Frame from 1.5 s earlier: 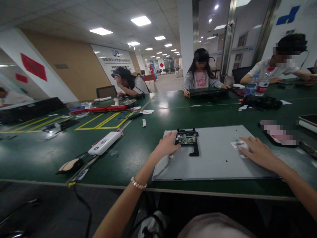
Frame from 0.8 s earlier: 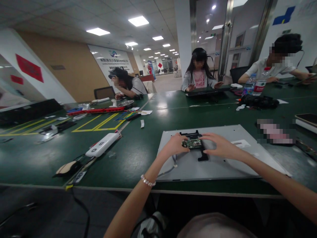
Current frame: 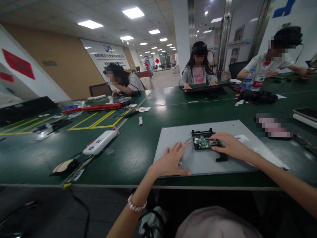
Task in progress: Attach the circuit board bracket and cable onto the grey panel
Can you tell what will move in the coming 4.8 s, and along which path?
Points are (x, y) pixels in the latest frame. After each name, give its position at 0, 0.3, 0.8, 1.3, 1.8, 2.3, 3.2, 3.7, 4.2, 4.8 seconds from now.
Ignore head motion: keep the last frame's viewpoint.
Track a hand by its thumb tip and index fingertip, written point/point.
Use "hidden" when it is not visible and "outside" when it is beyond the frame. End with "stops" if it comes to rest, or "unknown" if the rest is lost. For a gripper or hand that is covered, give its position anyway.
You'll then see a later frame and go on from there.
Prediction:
long white tape strip: (141, 120) (141, 120) (141, 120) (142, 117) (140, 120) (151, 113) (176, 130) stops
left hand: (190, 177)/(187, 144) (186, 179)/(186, 145) (157, 119)/(154, 116) (143, 120)/(143, 120) (140, 121)/(138, 122) (149, 113)/(149, 115) (138, 107)/(139, 106) (136, 105)/(136, 106) (165, 128)/(169, 128) (175, 141)/(167, 130)
right hand: (213, 147)/(209, 141) (213, 146)/(210, 140) (212, 141)/(207, 136) (212, 140)/(206, 135) (212, 141)/(206, 137) (210, 140)/(204, 135) unknown

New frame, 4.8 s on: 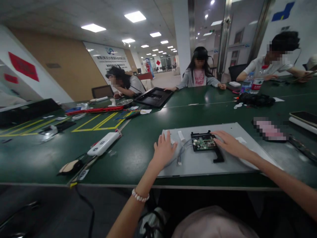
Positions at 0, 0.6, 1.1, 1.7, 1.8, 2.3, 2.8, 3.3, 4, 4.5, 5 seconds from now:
circuit board in black bracket with cable: (205, 143) (205, 143) (205, 143) (199, 139) stops
left hand: (175, 143)/(168, 132) (173, 144)/(165, 136) (182, 126)/(179, 122) (194, 144)/(193, 127) (194, 145)/(193, 126) (193, 148)/(196, 130) (193, 149)/(195, 133) (193, 149)/(196, 132) (183, 128)/(184, 125) (177, 132)/(177, 131) (179, 132)/(179, 132)
right hand: (215, 139)/(210, 134) (210, 133)/(207, 129) (208, 128)/(205, 125) (209, 149)/(202, 126) (210, 149)/(202, 126) (209, 147)/(202, 128) (209, 148)/(202, 128) (208, 147)/(202, 127) (215, 130)/(213, 121) (216, 133)/(216, 126) (216, 133)/(215, 127)

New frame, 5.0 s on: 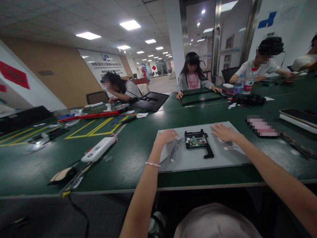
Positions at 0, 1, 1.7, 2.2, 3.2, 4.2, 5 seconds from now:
long white tape strip: (177, 138) hidden hidden (176, 137) (189, 133) (196, 131) (196, 130)
left hand: (176, 134)/(176, 133) (191, 146)/(193, 129) (192, 147)/(195, 133) (173, 133)/(171, 131) (186, 127)/(186, 129) (196, 135)/(198, 129) (198, 136)/(198, 134)
right hand: (212, 132)/(211, 127) (203, 144)/(196, 127) (206, 146)/(198, 129) (202, 138)/(197, 129) (197, 139)/(189, 134) (202, 133)/(198, 134) (204, 134)/(199, 136)

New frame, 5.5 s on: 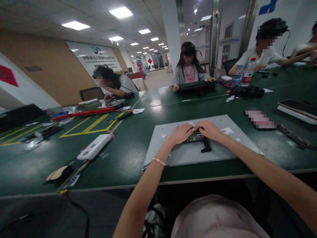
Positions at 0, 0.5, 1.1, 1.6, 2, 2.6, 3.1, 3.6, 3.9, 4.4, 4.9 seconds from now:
short white tape piece: (163, 136) (163, 136) (164, 135) (166, 135) (175, 135) stops
left hand: (194, 130)/(195, 128) (187, 123)/(188, 119) (162, 131)/(162, 130) (163, 134)/(165, 134) (174, 133)/(175, 133) (174, 134)/(175, 133) (175, 138)/(175, 136) (174, 138)/(175, 136) (174, 136)/(175, 136) stops

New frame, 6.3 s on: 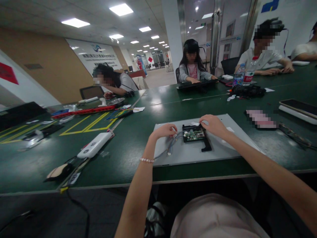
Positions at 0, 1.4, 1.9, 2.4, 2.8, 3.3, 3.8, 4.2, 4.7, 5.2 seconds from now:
long white tape strip: (196, 124) (196, 123) (205, 119) (213, 113) (221, 105) (196, 121) (193, 124) stops
left hand: (175, 134)/(177, 133) (175, 134)/(177, 133) (174, 133)/(176, 132) (174, 136)/(175, 135) (174, 137)/(175, 135) (174, 135)/(176, 134) (174, 132)/(176, 132) (175, 134)/(176, 132) (170, 127)/(170, 128) (170, 129)/(168, 129)
right hand: (203, 123)/(200, 124) (204, 125)/(201, 126) (204, 120)/(201, 120) (217, 111)/(213, 111) (227, 106)/(224, 105) (201, 122)/(197, 123) (200, 126)/(196, 127) (204, 122)/(199, 122) (229, 118)/(232, 117) (229, 120)/(233, 122)

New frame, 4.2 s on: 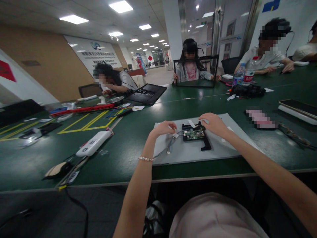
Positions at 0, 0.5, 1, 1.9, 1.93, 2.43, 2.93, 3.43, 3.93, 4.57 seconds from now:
circuit board in black bracket with cable: (194, 134) (194, 134) (194, 134) (194, 134) (194, 134) (194, 134) (172, 138) (161, 140) (155, 141) (148, 141)
grey panel: (197, 139) (197, 139) (197, 139) (197, 139) (197, 139) (195, 141) (179, 146) (168, 148) (163, 149) (155, 146)
long white tape strip: (192, 124) (192, 124) (192, 124) hidden hidden hidden (174, 128) (164, 130) (160, 131) (154, 130)
short white tape piece: (176, 135) (176, 135) (176, 135) (176, 135) (176, 135) (176, 135) (151, 140) (141, 142) (134, 144) (127, 143)
left hand: (174, 133)/(176, 131) (169, 126)/(170, 127) (169, 128)/(167, 128) (190, 128)/(188, 130) (190, 128)/(188, 130) (186, 125)/(185, 124) (211, 137)/(208, 133) (201, 139)/(202, 133) (199, 138)/(196, 136) (196, 138)/(189, 132)
right hand: (203, 121)/(199, 121) (229, 118)/(232, 117) (228, 120)/(233, 121) (222, 124)/(226, 125) stops

